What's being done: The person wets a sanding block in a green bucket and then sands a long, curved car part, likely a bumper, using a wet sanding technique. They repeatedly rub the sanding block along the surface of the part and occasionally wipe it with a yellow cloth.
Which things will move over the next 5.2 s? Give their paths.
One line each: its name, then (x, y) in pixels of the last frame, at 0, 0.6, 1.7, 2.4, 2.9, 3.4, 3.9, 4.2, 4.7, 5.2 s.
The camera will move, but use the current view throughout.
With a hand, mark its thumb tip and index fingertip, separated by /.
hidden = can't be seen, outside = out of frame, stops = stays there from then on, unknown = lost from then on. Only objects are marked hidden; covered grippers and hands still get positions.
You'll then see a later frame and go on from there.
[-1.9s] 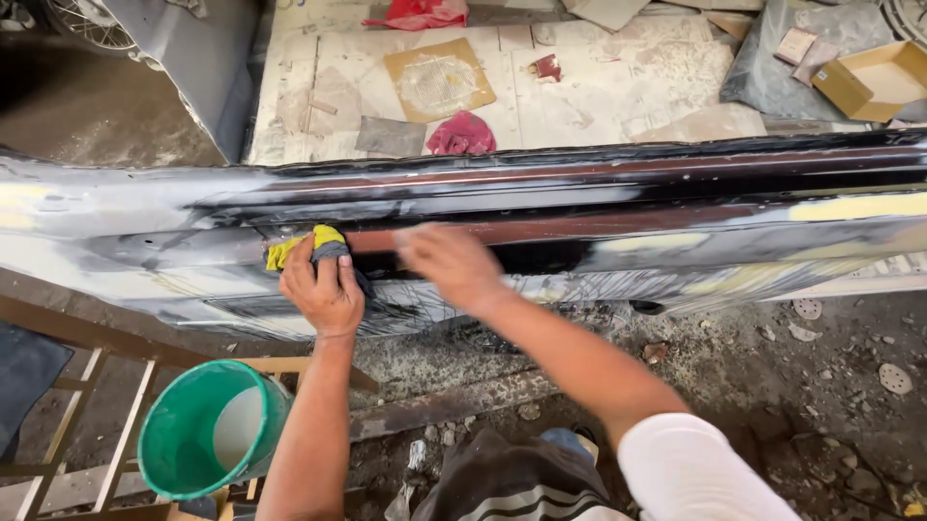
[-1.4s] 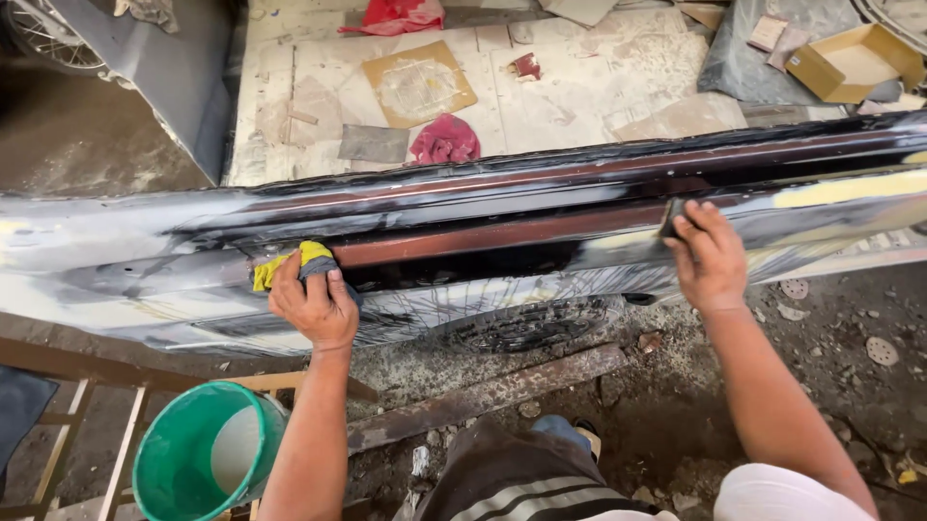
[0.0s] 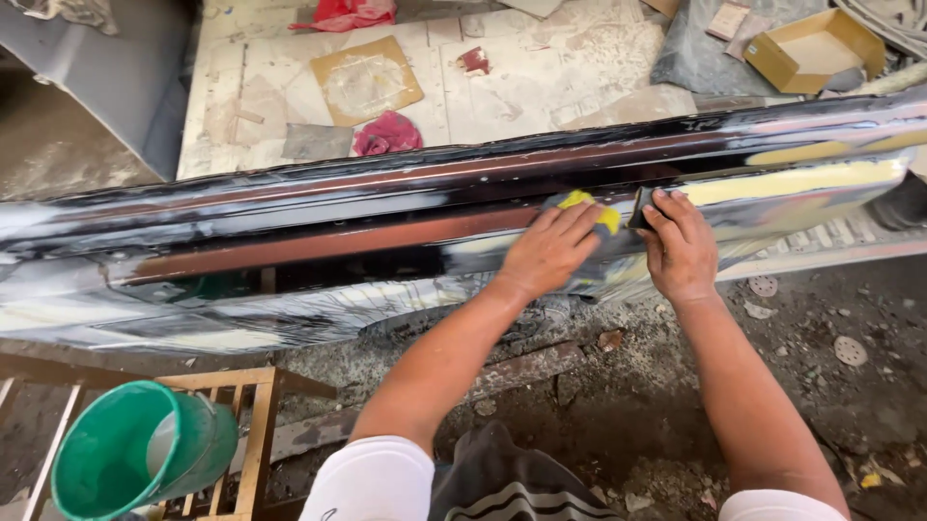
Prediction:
yellow and grey cloth: (584, 216) (227, 262) (156, 270) (149, 205) (159, 205) (164, 201) (152, 204) (152, 205) (157, 209) (136, 203)
dark sanding block: (645, 208) (507, 231) (512, 230) (381, 190) (439, 181) (213, 213) (357, 196) (379, 211) (447, 201) (225, 218)
left hand: (579, 247)/(590, 234) (256, 274)/(241, 262) (188, 277)/(174, 268) (174, 200)/(159, 204) (183, 200)/(173, 205) (190, 204)/(176, 211) (188, 209)/(171, 212) (183, 206)/(168, 208) (186, 208)/(173, 213) (163, 202)/(148, 196)
right hand: (644, 229)/(648, 208) (512, 249)/(508, 229) (507, 248)/(518, 235) (396, 201)/(373, 190) (444, 202)/(425, 174) (253, 236)/(209, 208) (356, 208)/(356, 182) (395, 212)/(375, 207) (451, 202)/(447, 199) (252, 229)/(216, 206)

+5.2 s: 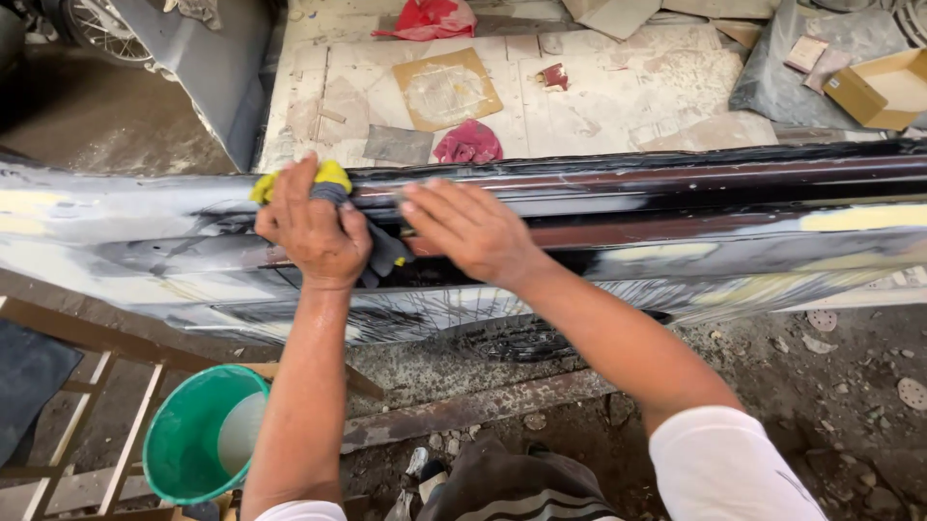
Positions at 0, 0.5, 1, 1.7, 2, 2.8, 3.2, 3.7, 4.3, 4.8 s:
yellow and grey cloth: (324, 198) (301, 204) (294, 208) (295, 208) (430, 190) (519, 200) (609, 188) (677, 189) (386, 226) (248, 235)
dark sanding block: (410, 214) (368, 219) (587, 199) (690, 180) (534, 198) (771, 177) (777, 173) (782, 176) (570, 200) (326, 229)
left hand: (348, 197)/(334, 192) (328, 208)/(314, 209) (325, 211)/(310, 214) (327, 204)/(309, 202) (457, 204)/(445, 203) (525, 212)/(523, 210) (606, 213)/(625, 207) (653, 214)/(678, 197) (387, 240)/(390, 238) (293, 245)/(248, 227)
right hand: (430, 226)/(406, 202) (383, 244)/(364, 208) (581, 207)/(592, 190) (674, 191)/(681, 174) (561, 207)/(546, 193) (759, 190)/(782, 171) (763, 191)/(787, 168) (773, 192)/(796, 172) (568, 215)/(575, 197) (351, 244)/(324, 218)

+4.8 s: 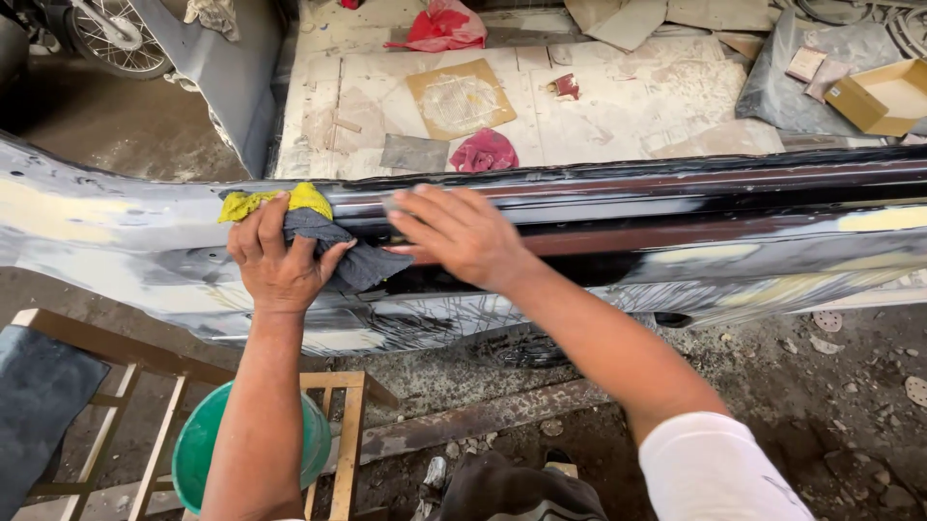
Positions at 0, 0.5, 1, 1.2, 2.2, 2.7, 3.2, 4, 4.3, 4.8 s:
yellow and grey cloth: (310, 227) (306, 225) (302, 218) (304, 224) (291, 223) stops
dark sanding block: (397, 220) (359, 216) (471, 205) (354, 218) (467, 209) (558, 205) (521, 204) (502, 229) (493, 225) (490, 216)
right hand: (418, 236)/(397, 210) (375, 232)/(355, 206) (480, 210)/(469, 204) (367, 238)/(355, 219) (469, 218)/(467, 212) (552, 215)/(555, 207) (508, 218)/(508, 212) (506, 241)/(492, 237) (508, 232)/(502, 233) (508, 219)/(502, 216)

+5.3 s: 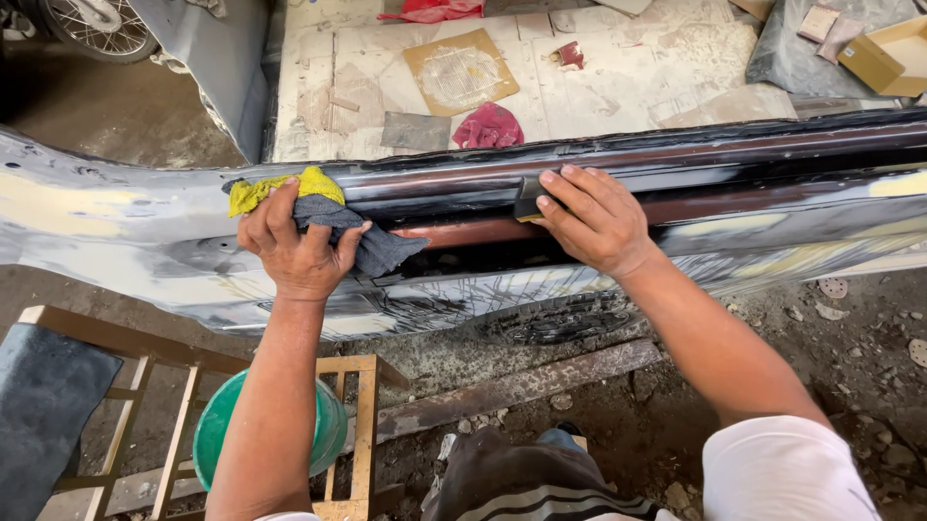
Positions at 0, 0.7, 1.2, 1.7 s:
yellow and grey cloth: (317, 213) (312, 217) (527, 170) (783, 157)
dark sanding block: (533, 200) (439, 206) (737, 171) (868, 193)
left hand: (368, 220)/(333, 214) (361, 223)/(323, 214) (534, 205)/(538, 200) (745, 200)/(764, 181)
right hand: (540, 213)/(544, 199) (462, 218)/(449, 208) (739, 179)/(743, 177) (835, 207)/(877, 195)

